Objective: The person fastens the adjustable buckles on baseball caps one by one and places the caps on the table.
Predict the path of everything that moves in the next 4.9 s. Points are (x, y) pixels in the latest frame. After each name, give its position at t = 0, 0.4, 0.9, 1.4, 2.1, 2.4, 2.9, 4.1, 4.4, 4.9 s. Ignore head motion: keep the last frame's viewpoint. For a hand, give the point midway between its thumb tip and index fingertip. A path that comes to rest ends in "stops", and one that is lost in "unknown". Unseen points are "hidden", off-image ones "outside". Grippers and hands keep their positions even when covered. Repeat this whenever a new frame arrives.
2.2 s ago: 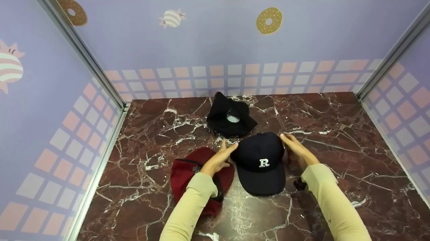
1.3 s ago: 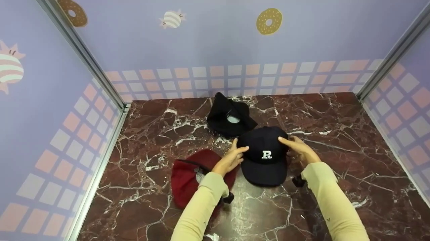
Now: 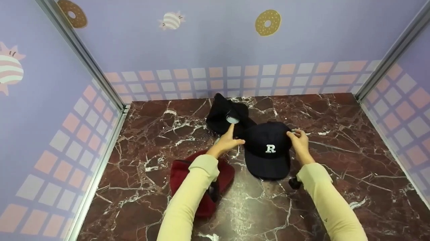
red Colorado baseball cap: (204, 185) (204, 185) (204, 185) (204, 185) (207, 186) (214, 183) (226, 177) (239, 170) stops
left hand: (236, 129) (227, 131) (212, 134) (198, 143) (194, 160) (199, 160) (208, 156) (218, 148) (220, 147) (221, 161)
right hand: (288, 128) (281, 127) (268, 130) (249, 145) (236, 164) (237, 161) (246, 154) (255, 144) (250, 145) (249, 172)

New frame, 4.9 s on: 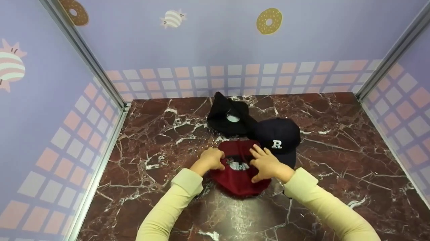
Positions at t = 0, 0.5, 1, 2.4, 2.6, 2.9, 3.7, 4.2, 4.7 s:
left hand: (221, 160) (217, 156) (216, 149) (217, 148) (217, 149) (218, 150) (222, 150) stops
right hand: (250, 170) (252, 164) (251, 156) (260, 153) (260, 153) (258, 151) (235, 148) (239, 165) (243, 171)

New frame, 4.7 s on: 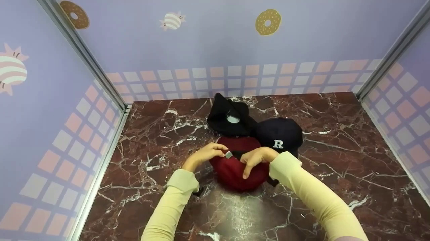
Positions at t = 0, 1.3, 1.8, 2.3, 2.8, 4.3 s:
right hand: (244, 172) (242, 149) (241, 156) (243, 153) (245, 143) (240, 150)

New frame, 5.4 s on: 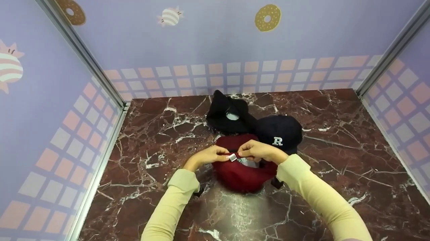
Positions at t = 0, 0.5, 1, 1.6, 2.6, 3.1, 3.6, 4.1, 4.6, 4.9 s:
right hand: (237, 154) (237, 153) (237, 155) (235, 157) (239, 154) (236, 155) (246, 153) (243, 155) (239, 156) (237, 156)

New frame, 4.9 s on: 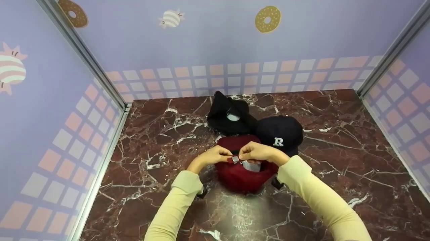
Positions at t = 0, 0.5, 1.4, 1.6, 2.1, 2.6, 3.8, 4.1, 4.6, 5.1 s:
right hand: (238, 156) (234, 158) (236, 156) (236, 157) (239, 159) (242, 159) (241, 159) (241, 160) (244, 156) (259, 160)

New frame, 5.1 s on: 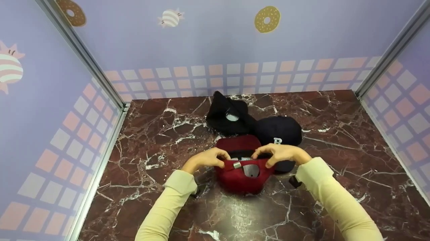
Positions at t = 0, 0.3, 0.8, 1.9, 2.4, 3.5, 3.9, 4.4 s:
red Colorado baseball cap: (243, 165) (243, 165) (242, 163) (242, 155) (242, 146) (237, 160) (236, 165) (234, 166)
left hand: (224, 161) (217, 160) (213, 163) (213, 146) (210, 143) (210, 147) (209, 153) (206, 155)
right hand: (258, 160) (266, 161) (264, 158) (265, 147) (268, 134) (259, 134) (257, 138) (254, 137)

